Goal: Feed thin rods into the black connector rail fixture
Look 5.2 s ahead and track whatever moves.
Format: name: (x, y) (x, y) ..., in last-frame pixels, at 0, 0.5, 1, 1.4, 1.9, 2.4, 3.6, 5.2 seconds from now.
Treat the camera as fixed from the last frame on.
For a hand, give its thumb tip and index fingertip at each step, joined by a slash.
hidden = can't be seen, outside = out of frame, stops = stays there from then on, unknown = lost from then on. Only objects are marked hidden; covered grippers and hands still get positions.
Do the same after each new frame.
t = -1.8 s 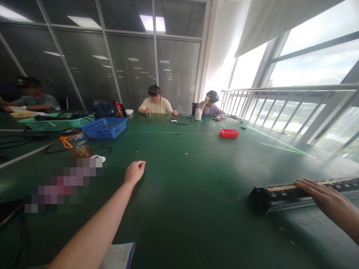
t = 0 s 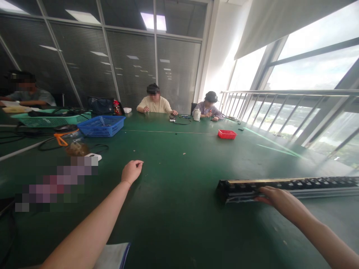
black connector rail fixture: hidden (256, 188) (235, 187) stops
long thin brass rod: (275, 180) (275, 180) (275, 180) (198, 178) (197, 176) (181, 162) (182, 165) (182, 165)
medium thin brass rod: hidden (188, 178) (188, 178) (188, 178) (188, 178) (188, 178) (189, 178) (176, 166)
left hand: (141, 164)/(143, 164) (141, 164)/(144, 164) (153, 165)/(154, 166) (152, 178)/(151, 179) (155, 174)/(153, 179) (149, 162)/(150, 165) (152, 179)/(150, 180) (154, 180)/(154, 181)

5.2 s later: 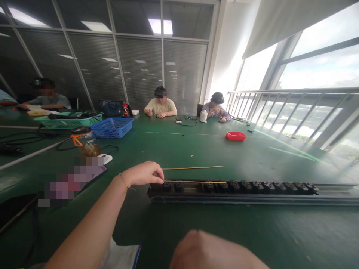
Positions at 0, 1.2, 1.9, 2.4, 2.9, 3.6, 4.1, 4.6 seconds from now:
black connector rail fixture: (250, 194) (250, 194) (263, 193) (315, 200) (322, 200) (314, 201) stops
long thin brass rod: (191, 167) (191, 167) (191, 167) (192, 170) (191, 172) (187, 171) (190, 172) (246, 168)
medium thin brass rod: (184, 168) (184, 168) (184, 168) (186, 171) (185, 172) (180, 172) (183, 173) (239, 170)
short thin brass rod: (191, 182) (179, 169) (180, 170) (180, 172) (180, 172) (174, 172) (177, 172) (233, 172)
left hand: (163, 182)/(163, 183) (157, 170)/(158, 171) (159, 169)/(161, 172) (159, 171)/(160, 173) (160, 172)/(160, 174) (147, 168)/(148, 168) (149, 169)/(152, 170) (150, 168)/(151, 169)
right hand: (181, 265)/(174, 267) (191, 197)/(191, 194) (207, 200)/(205, 198) (277, 212)/(270, 203) (310, 214)/(297, 201) (185, 176)/(181, 171) unknown

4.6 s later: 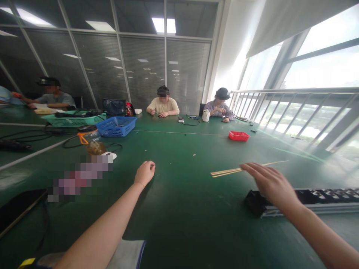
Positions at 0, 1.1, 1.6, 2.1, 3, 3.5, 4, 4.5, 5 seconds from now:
black connector rail fixture: (320, 202) (320, 202) (320, 202) (299, 200) (267, 197) (254, 195) stops
long thin brass rod: (250, 167) (318, 190) (321, 191) (321, 191) (321, 191) (321, 191) (214, 185) (196, 163) (193, 167)
medium thin brass rod: (242, 170) hidden hidden hidden (204, 185) stops
short thin brass rod: (236, 172) hidden hidden hidden (195, 185) stops
left hand: (153, 167)/(155, 167) (154, 166)/(156, 167) (154, 166)/(156, 167) (154, 166)/(156, 167) (156, 167)/(157, 167) (165, 175)/(164, 175) (167, 182)/(163, 185) (162, 163)/(161, 167) (157, 167)/(160, 170)
right hand: (254, 175)/(240, 166) (313, 204)/(297, 188) (312, 207)/(299, 187) unknown

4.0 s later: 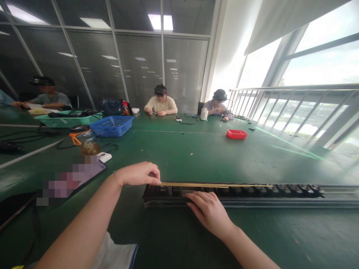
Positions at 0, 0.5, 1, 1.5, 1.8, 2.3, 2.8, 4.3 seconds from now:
long thin brass rod: (211, 185) (193, 163) (190, 166) stops
medium thin brass rod: (200, 185) (200, 185) (200, 185) (201, 185) (201, 185) (185, 168) stops
short thin brass rod: (190, 185) (190, 185) (190, 185) (190, 185) (190, 185) (190, 185) (190, 185) (178, 167)
left hand: (161, 183)/(157, 186) (157, 163)/(157, 167) (153, 168)/(156, 170) (161, 182)/(159, 184) (161, 183)/(159, 185) (157, 167)/(156, 169) (154, 160)/(155, 160) (157, 168)/(157, 167)

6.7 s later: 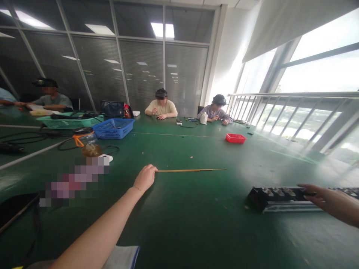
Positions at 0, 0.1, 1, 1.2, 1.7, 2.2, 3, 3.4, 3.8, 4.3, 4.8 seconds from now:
long thin brass rod: (191, 170) (191, 170) (190, 172) (192, 167) (291, 179) (309, 188) (312, 189) stops
medium thin brass rod: (185, 170) (184, 170) (183, 172) (186, 168) (282, 178) hidden hidden hidden hidden hidden hidden
short thin brass rod: (178, 171) (178, 171) (177, 172) (180, 169) (274, 180) hidden hidden hidden hidden hidden hidden
left hand: (154, 170)/(159, 172) (154, 170)/(159, 172) (152, 168)/(155, 168) (149, 166)/(150, 164) (151, 166)/(152, 166) (152, 167)/(153, 168) (153, 168)/(154, 170) stops

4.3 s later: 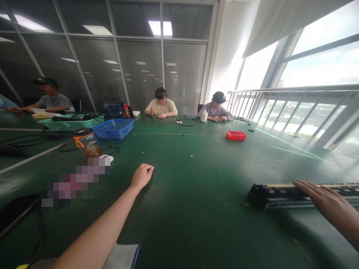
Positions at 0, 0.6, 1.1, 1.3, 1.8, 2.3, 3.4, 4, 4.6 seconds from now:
black connector rail fixture: (321, 196) (321, 196) (324, 195) (319, 194) (273, 194) (253, 195) stops
long thin brass rod: (314, 185) (312, 185) (312, 185) (312, 185) (312, 185) (312, 185) (191, 165) (191, 169) (191, 169)
left hand: (153, 167)/(154, 170) (153, 168)/(154, 169) (153, 168)/(154, 169) (154, 168)/(155, 169) (154, 168)/(155, 169) (161, 168)/(162, 171) (159, 165)/(159, 169) (160, 164)/(159, 166) (165, 181)/(162, 183)
right hand: (311, 197)/(293, 182) (310, 199)/(303, 180) (295, 197)/(292, 194) (273, 203)/(274, 196) (207, 198)/(213, 198) (186, 202)/(190, 200) (192, 201)/(189, 196) stops

